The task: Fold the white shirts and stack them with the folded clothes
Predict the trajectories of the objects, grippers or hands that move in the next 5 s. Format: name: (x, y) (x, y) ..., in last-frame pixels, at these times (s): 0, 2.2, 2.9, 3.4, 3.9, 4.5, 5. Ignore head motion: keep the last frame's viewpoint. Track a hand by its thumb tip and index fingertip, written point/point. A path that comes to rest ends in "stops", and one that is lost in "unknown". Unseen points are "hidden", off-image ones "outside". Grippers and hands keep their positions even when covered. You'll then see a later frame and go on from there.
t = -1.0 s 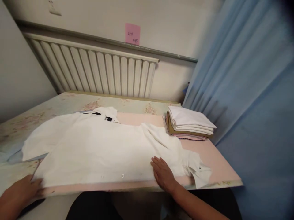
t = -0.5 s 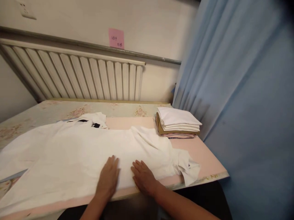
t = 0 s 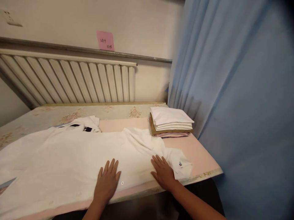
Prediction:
white short-sleeved shirt: (94, 162) (101, 165) (98, 167) (98, 166) (97, 168) (96, 167) (95, 163)
left hand: (119, 172)/(118, 161) (133, 167)/(134, 156) (134, 165)/(135, 158) (134, 165)/(134, 161) (131, 170)/(132, 167) (134, 166)/(135, 169) unknown
right hand: (152, 172)/(151, 160) (146, 131)/(146, 134) (137, 167)/(131, 164) (134, 146)/(135, 151) (118, 171)/(116, 166) (134, 131)/(132, 133) (126, 135)/(126, 136)

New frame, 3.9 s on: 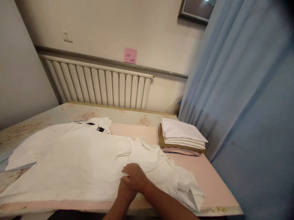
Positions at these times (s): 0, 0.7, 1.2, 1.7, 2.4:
white short-sleeved shirt: (105, 169) (103, 168) (102, 164) (102, 167) (102, 168)
right hand: (122, 177)/(122, 171) (143, 139)/(141, 140) (135, 141)/(135, 142) (142, 138)/(144, 136) (150, 143)/(151, 143)

